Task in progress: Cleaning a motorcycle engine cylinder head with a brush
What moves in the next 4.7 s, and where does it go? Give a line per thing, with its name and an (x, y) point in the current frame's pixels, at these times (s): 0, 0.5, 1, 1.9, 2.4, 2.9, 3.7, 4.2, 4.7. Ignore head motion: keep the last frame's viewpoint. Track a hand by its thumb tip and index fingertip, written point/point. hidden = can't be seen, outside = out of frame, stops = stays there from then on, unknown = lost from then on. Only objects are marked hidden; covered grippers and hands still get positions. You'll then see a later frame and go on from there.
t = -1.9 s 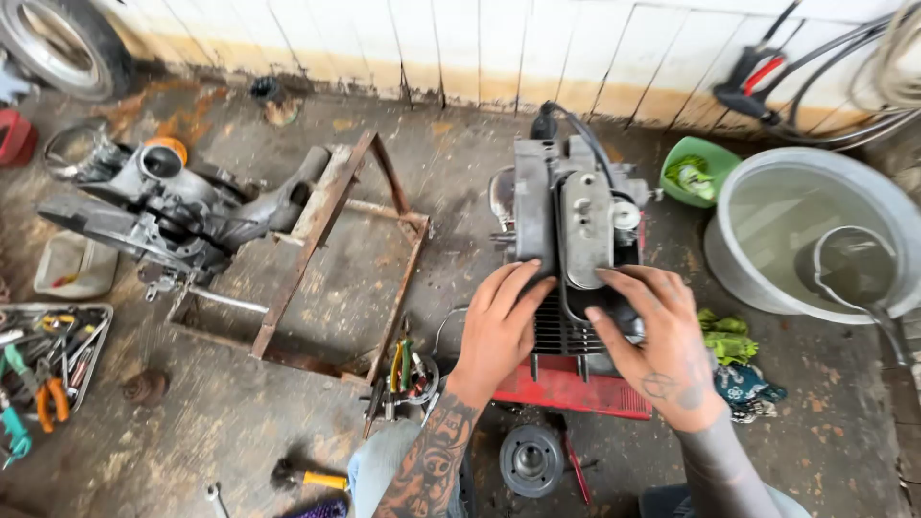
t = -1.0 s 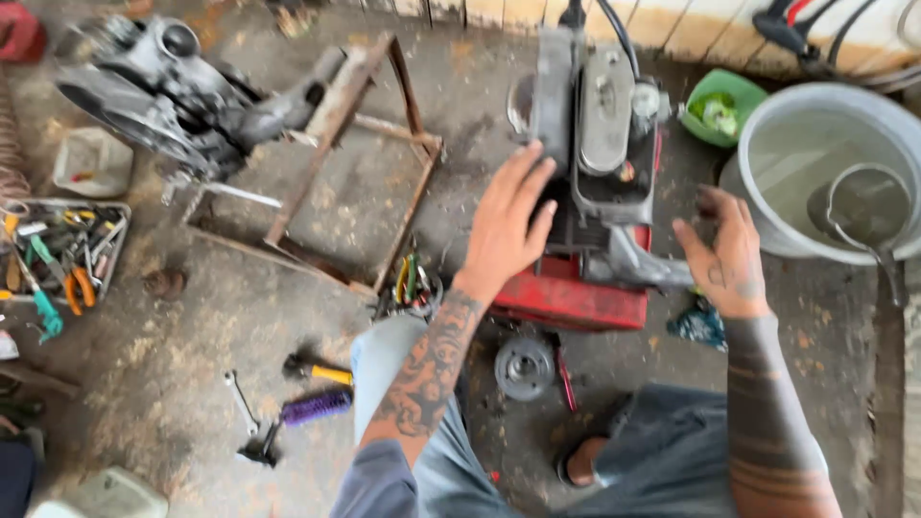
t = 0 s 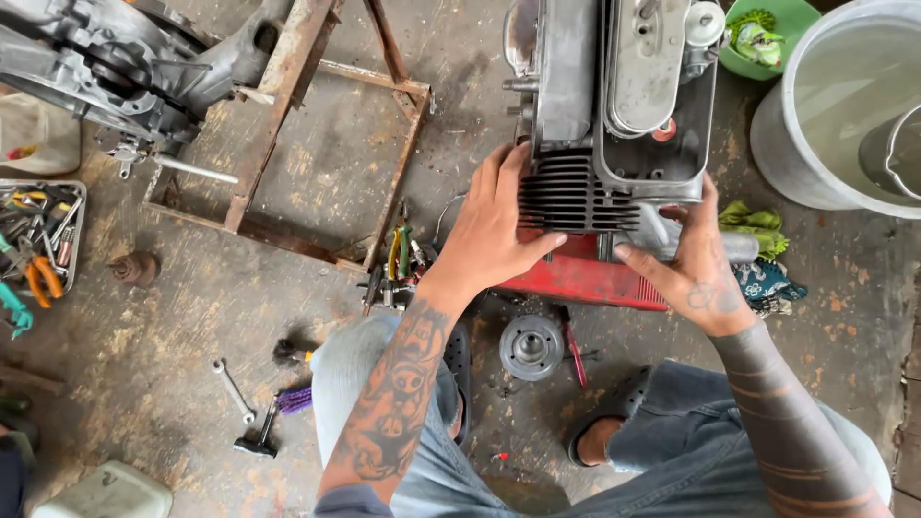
round silver cylinder head: (531, 347) (531, 347) (531, 347) (545, 346) (572, 343) (543, 358) (579, 361) (553, 324) (533, 302)
left hand: (562, 242)/(528, 142) (549, 246)/(533, 137) (563, 249)/(541, 137) (530, 215)/(492, 171) (517, 268)/(487, 259) (550, 313)/(555, 332) (507, 280)/(527, 305) (459, 261)/(497, 268) (454, 274)/(499, 269)
right hand: (614, 259)/(686, 163) (629, 248)/(650, 173) (642, 248)/(651, 191) (514, 361)/(570, 321) (544, 348)/(586, 300) (528, 390)/(568, 297) (649, 360)/(644, 345) (626, 338)/(612, 325) (661, 352)/(632, 343)

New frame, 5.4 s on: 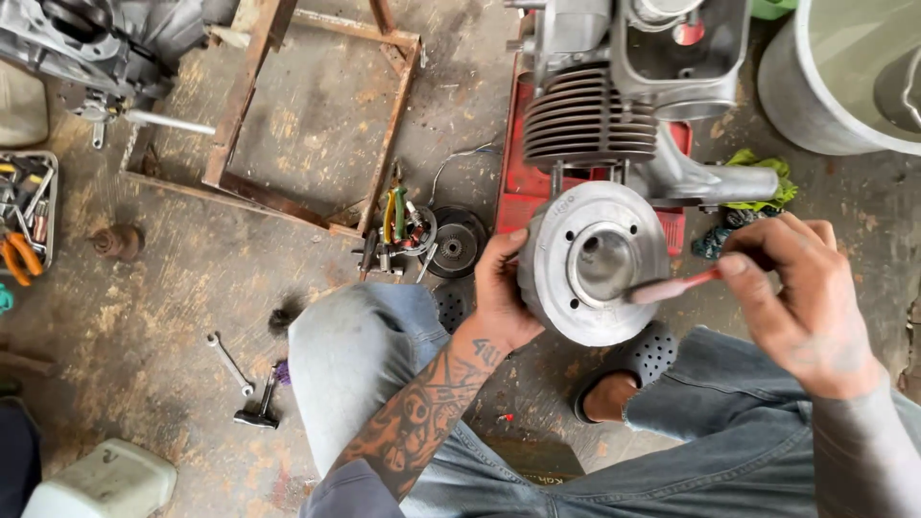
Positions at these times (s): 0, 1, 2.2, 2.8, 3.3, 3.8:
round silver cylinder head: (597, 263) (613, 258) (610, 265) (618, 298) (610, 290) (623, 295)
red-handled wire brush: (691, 281) (741, 240) (672, 306) (730, 267) (711, 269) (737, 252)
left hand: (521, 236)/(566, 225) (520, 202)/(595, 201) (525, 210)/(596, 209) (530, 237)/(598, 236) (523, 239)/(588, 238) (542, 244)/(610, 249)
right hand: (726, 268)/(725, 260) (772, 225)/(803, 215) (688, 297)/(716, 276) (754, 259)/(780, 258) (737, 262)/(765, 263) (770, 237)/(797, 239)

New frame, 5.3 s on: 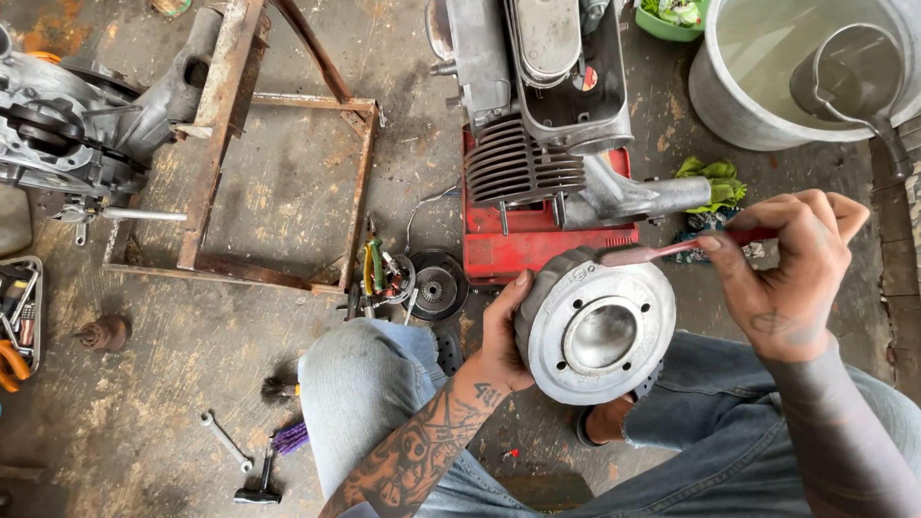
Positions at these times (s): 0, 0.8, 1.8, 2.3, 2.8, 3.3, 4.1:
round silver cylinder head: (597, 328) (591, 331) (568, 314) (565, 313) (570, 313) (559, 311) (558, 309)
red-handled wire brush: (679, 248) (628, 306) (625, 265) (573, 318) (637, 257) (576, 329) (612, 264)
left hand: (522, 277)/(577, 278) (515, 270)/(581, 275) (496, 263)/(560, 258) (497, 260)/(563, 259) (493, 259)/(555, 261) (492, 258)/(551, 263) (485, 262)/(548, 256)
right hand: (702, 235)/(736, 236) (638, 286)/(671, 278) (642, 258)/(665, 241) (585, 309)/(613, 281) (658, 246)/(688, 228) (598, 310)/(615, 293) (626, 258)/(653, 245)

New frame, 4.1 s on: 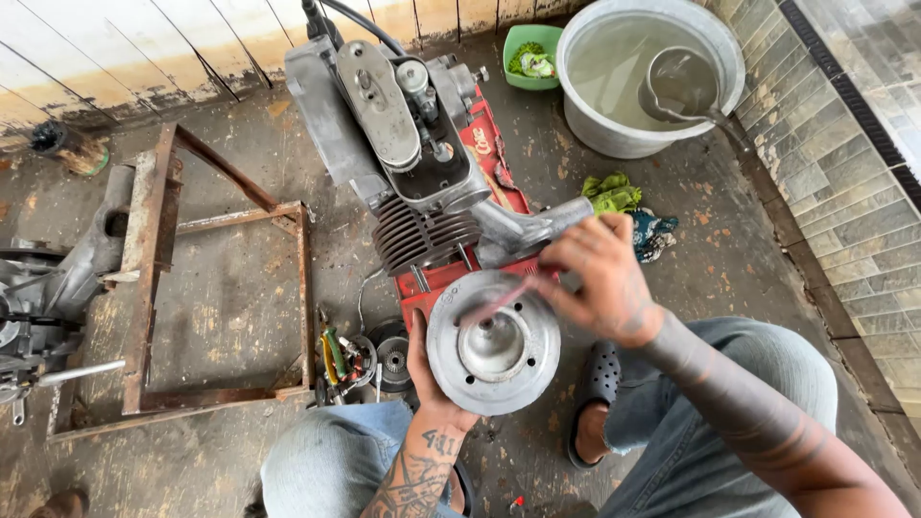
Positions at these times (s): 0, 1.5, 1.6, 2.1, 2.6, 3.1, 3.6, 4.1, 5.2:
round silver cylinder head: (492, 342) (505, 343) (502, 343) (517, 351) (521, 355) (526, 356) (525, 355) (517, 359) (477, 320)
red-handled wire brush: (515, 292) (506, 336) (502, 348) (536, 296) (533, 298) (539, 294) (536, 292) (498, 343) (513, 340)
left hand: (417, 317)/(472, 297) (436, 316)/(491, 299) (436, 316)/(488, 298) (441, 319)/(492, 303) (449, 320)/(500, 307) (456, 319)/(506, 312) (454, 320)/(500, 310) (460, 317)/(493, 319) (399, 309)/(441, 280)
right hand: (524, 285)/(543, 268) (517, 324)/(526, 305) (512, 333)/(524, 309) (546, 286)/(564, 269) (542, 289)/(567, 280) (545, 287)/(569, 282) (540, 285)/(560, 282) (502, 327)/(530, 323) (523, 329)/(539, 308)

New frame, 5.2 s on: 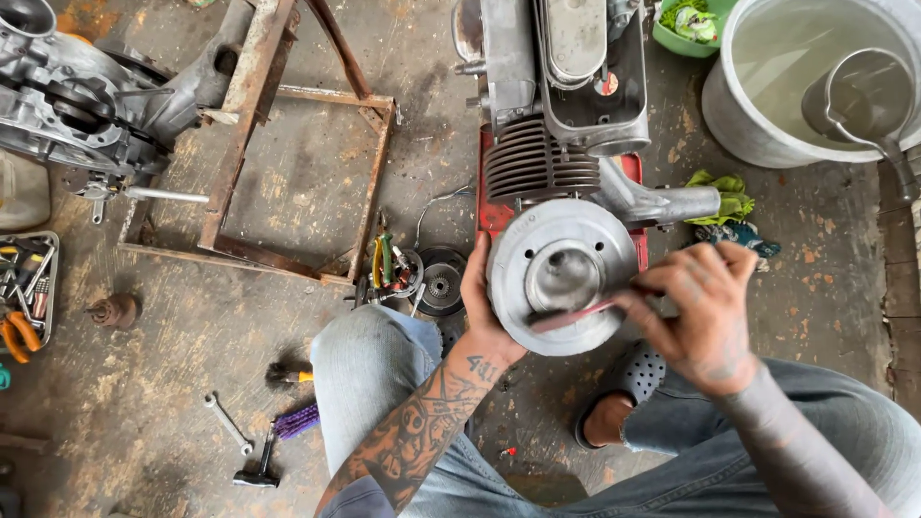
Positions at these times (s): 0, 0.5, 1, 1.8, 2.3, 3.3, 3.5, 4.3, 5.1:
round silver cylinder head: (561, 276) (529, 263) (527, 262) (534, 255) (533, 254) (530, 251) (532, 254) (546, 261) (549, 272)
red-handled wire brush: (596, 308) (646, 263) (597, 315) (588, 300) (626, 270) (631, 262) (592, 291) (649, 272) (675, 266)
left hand: (484, 239)/(536, 224) (445, 238)/(501, 213) (449, 237)/(500, 209) (462, 236)/(513, 218) unknown
right hand: (612, 300)/(637, 284) (661, 252)/(683, 251) (608, 305)/(627, 294) (604, 293)/(623, 283) (644, 262)/(666, 256) (652, 255)/(668, 248) (606, 289)/(616, 276) (669, 257)/(684, 247) (696, 245)/(714, 242)

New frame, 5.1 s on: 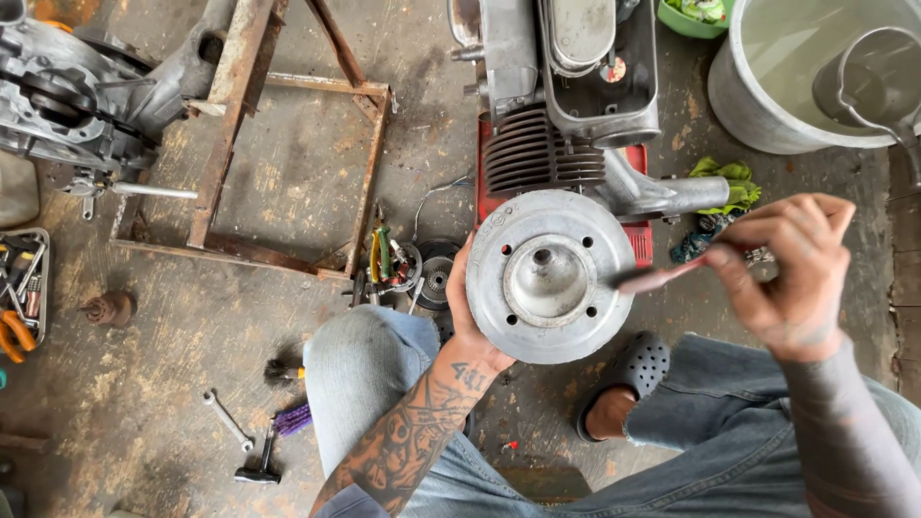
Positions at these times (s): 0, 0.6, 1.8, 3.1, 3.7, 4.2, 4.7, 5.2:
round silver cylinder head: (550, 276) (552, 285) (586, 319) (601, 332) (606, 341) (609, 345) (610, 346) (617, 356)
red-handled wire brush: (682, 269) (672, 288) (667, 300) (716, 307) (693, 318) (695, 322) (689, 322) (681, 342)
left hand: (472, 241)/(523, 223) (471, 243)/(524, 226) (505, 259)/(569, 260) (527, 267)/(587, 275) (545, 276)/(591, 284) (555, 279)/(602, 289) (558, 281)/(603, 289) (571, 286)/(619, 305)
right hand: (706, 247)/(725, 245) (693, 270)/(703, 262) (695, 281)/(709, 273) (810, 317)/(652, 262) (768, 339)/(644, 267) (757, 334)/(639, 274) (746, 334)/(634, 275) (715, 338)/(627, 293)

